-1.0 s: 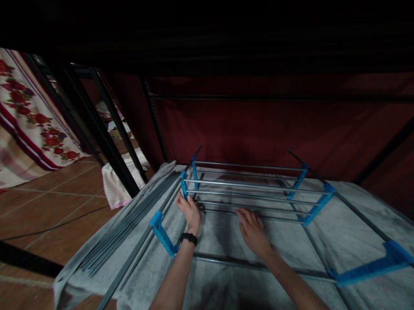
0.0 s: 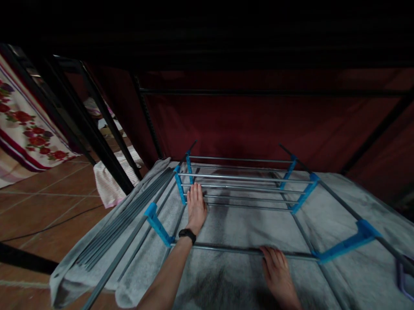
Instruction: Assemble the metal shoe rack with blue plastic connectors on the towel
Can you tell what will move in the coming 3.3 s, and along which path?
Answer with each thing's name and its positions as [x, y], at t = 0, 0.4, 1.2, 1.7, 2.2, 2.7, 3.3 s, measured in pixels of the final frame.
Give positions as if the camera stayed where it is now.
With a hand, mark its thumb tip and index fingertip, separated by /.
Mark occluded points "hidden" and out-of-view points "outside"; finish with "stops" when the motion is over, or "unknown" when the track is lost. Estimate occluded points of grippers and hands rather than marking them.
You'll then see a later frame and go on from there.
left hand: [201, 202]/[199, 184] [210, 216]/[209, 199] [208, 231]/[208, 214] [193, 227]/[191, 208] [167, 201]/[157, 200] [156, 200]/[156, 202] [167, 186]/[168, 187]
right hand: [265, 263]/[258, 249] [266, 263]/[257, 247] [269, 259]/[265, 245] [304, 236]/[301, 221] [344, 213]/[346, 208] [351, 210]/[347, 208] [330, 194]/[327, 194]

